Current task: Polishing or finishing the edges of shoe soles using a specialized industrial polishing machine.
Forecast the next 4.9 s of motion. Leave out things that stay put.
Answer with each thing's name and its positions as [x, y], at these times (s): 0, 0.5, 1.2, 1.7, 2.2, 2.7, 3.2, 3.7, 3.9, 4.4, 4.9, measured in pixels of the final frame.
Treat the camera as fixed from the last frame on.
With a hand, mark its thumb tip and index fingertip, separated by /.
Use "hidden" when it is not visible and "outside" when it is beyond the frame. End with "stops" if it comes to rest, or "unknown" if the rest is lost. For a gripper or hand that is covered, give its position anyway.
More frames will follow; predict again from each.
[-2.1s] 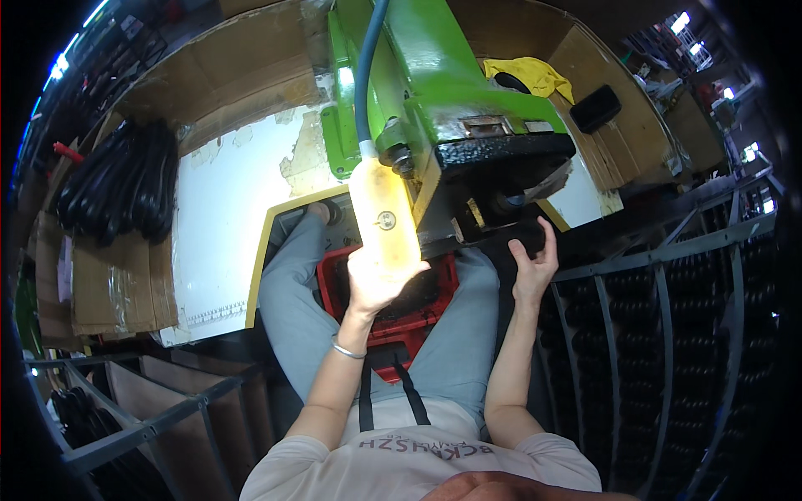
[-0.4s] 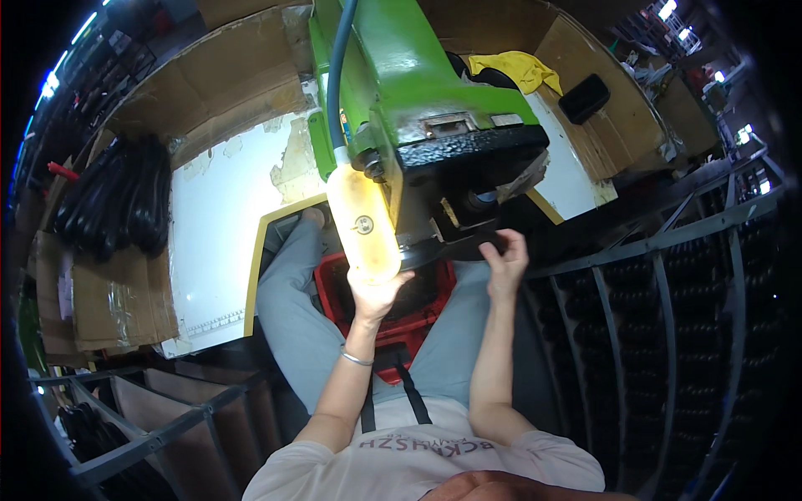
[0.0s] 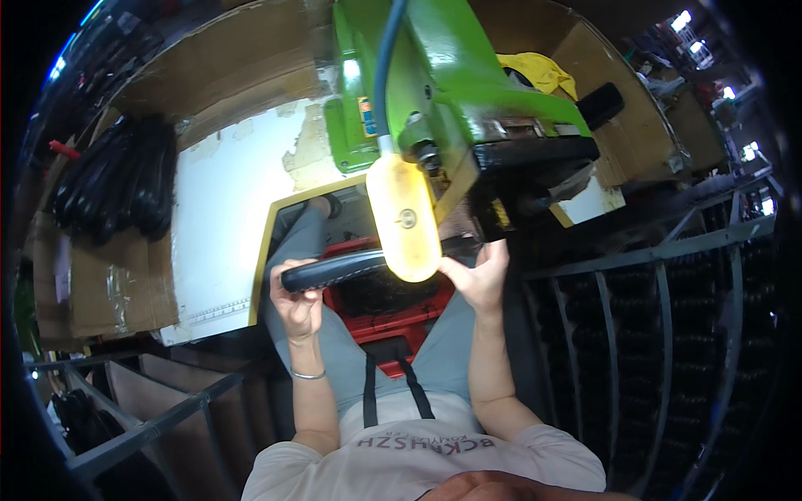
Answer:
black shoe sole: [376, 262] [411, 301] [578, 122] [533, 88] stops
black shoe sole: hidden hidden [201, 138] [249, 223] [440, 259] [393, 261] [388, 263] [426, 252] [433, 252] [449, 253] [422, 260]
left hand: [323, 294]/[300, 275] [277, 278]/[258, 245] [194, 189]/[181, 181] [232, 288]/[212, 271] [396, 301]/[374, 264] [354, 292]/[330, 266] [360, 285]/[341, 257] [413, 267]/[407, 248] [423, 267]/[407, 251] [421, 269]/[402, 245] [346, 278]/[323, 266]
right hand: [428, 261]/[467, 218] [451, 327]/[440, 297] [567, 141]/[569, 121] [524, 174]/[537, 160] [501, 247]/[536, 208] [463, 248]/[500, 209] [408, 262]/[449, 229] [424, 259]/[450, 233] [428, 266]/[445, 243] [487, 254]/[511, 241] [472, 262]/[507, 230]

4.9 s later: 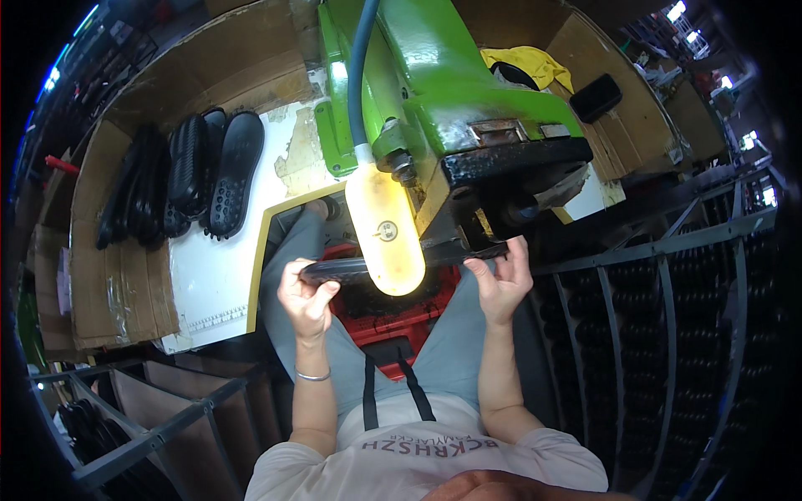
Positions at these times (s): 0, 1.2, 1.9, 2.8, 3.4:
black shoe sole: [414, 259] [436, 248] [446, 248] [375, 266] [383, 259]
left hand: [337, 280]/[315, 269] [428, 266]/[403, 246] [426, 267]/[407, 244] [330, 295]/[309, 279] [371, 276]/[354, 262]
right hand: [465, 260]/[500, 225] [466, 247]/[480, 233] [473, 241]/[488, 229] [439, 253]/[482, 223] [407, 261]/[443, 236]

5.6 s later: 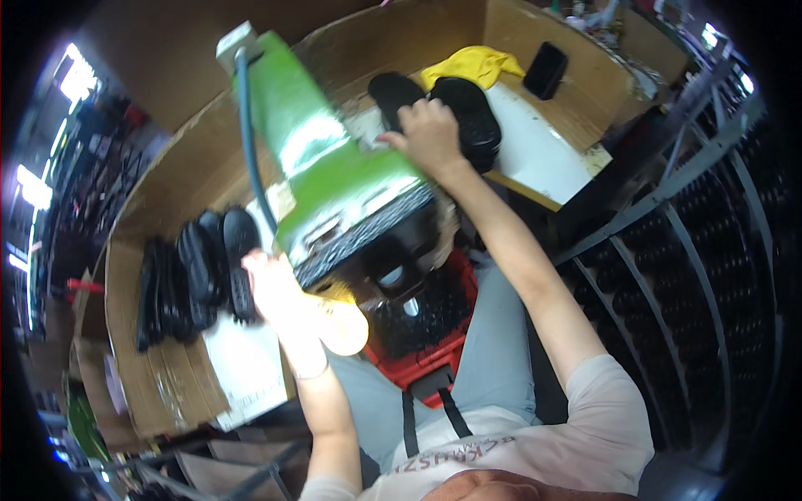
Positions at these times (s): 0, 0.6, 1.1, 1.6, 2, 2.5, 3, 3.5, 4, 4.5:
black shoe sole: [401, 100] [385, 110] stops
black shoe sole: [243, 257] [243, 257] [247, 264] [375, 355] [431, 284] [384, 314] [379, 314] [418, 284] [445, 276] [405, 303]
left hand: [249, 274]/[252, 264] [350, 322]/[337, 307] [281, 308]/[260, 306] [362, 406]/[345, 395] [396, 331]/[377, 315] [358, 346]/[336, 336] [358, 337]/[342, 327] [408, 309]/[393, 296] [429, 295]/[414, 288] [348, 339]/[325, 333]
right hand: [376, 140]/[400, 121] [409, 288]/[438, 249] [473, 255]/[477, 246] [420, 317]/[425, 267] [494, 255]/[510, 212] [445, 272]/[473, 222] [399, 304]/[421, 265] [420, 292]/[422, 269] [481, 261]/[497, 235] [464, 279]/[487, 231]

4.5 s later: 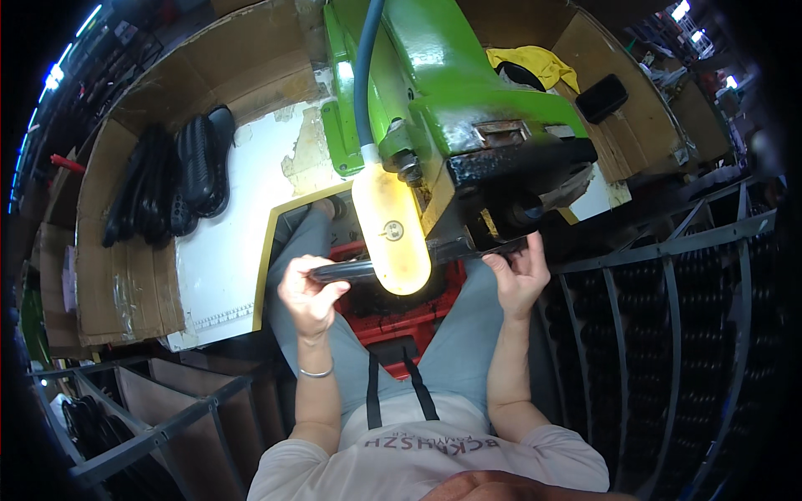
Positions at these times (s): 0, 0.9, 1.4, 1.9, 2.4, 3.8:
black shoe sole: [420, 259] [432, 249] [468, 248] [406, 290] [585, 162] [526, 78]
black ribbed shoe sole: [200, 164] [200, 164] [200, 164] [200, 164] [200, 164] [226, 205]
left hand: [345, 280]/[322, 267] [416, 260]/[400, 245] [417, 280]/[389, 245] [397, 337]/[373, 321] [323, 244]/[315, 234] [266, 258]/[246, 253]
right hand: [483, 254]/[519, 217] [428, 252]/[434, 233] [518, 247]/[546, 232] [449, 280]/[464, 244] [582, 197]/[595, 157] [500, 254]/[503, 246]

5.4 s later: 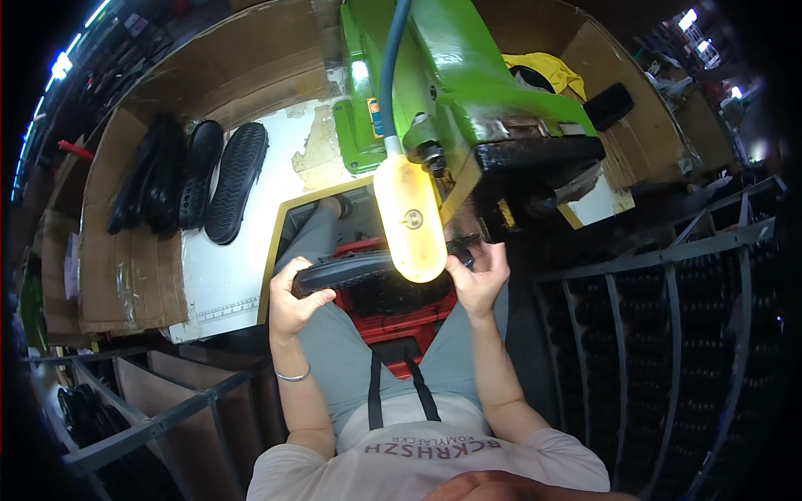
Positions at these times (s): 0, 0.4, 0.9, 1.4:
black shoe sole: [376, 266] [430, 248] [428, 254] [435, 252]
left hand: [336, 293]/[318, 278] [410, 271]/[396, 248] [433, 269]/[421, 247] [428, 269]/[414, 251]
right hand: [433, 259]/[480, 214] [415, 260]/[455, 230] [428, 277]/[429, 257] [450, 271]/[462, 254]

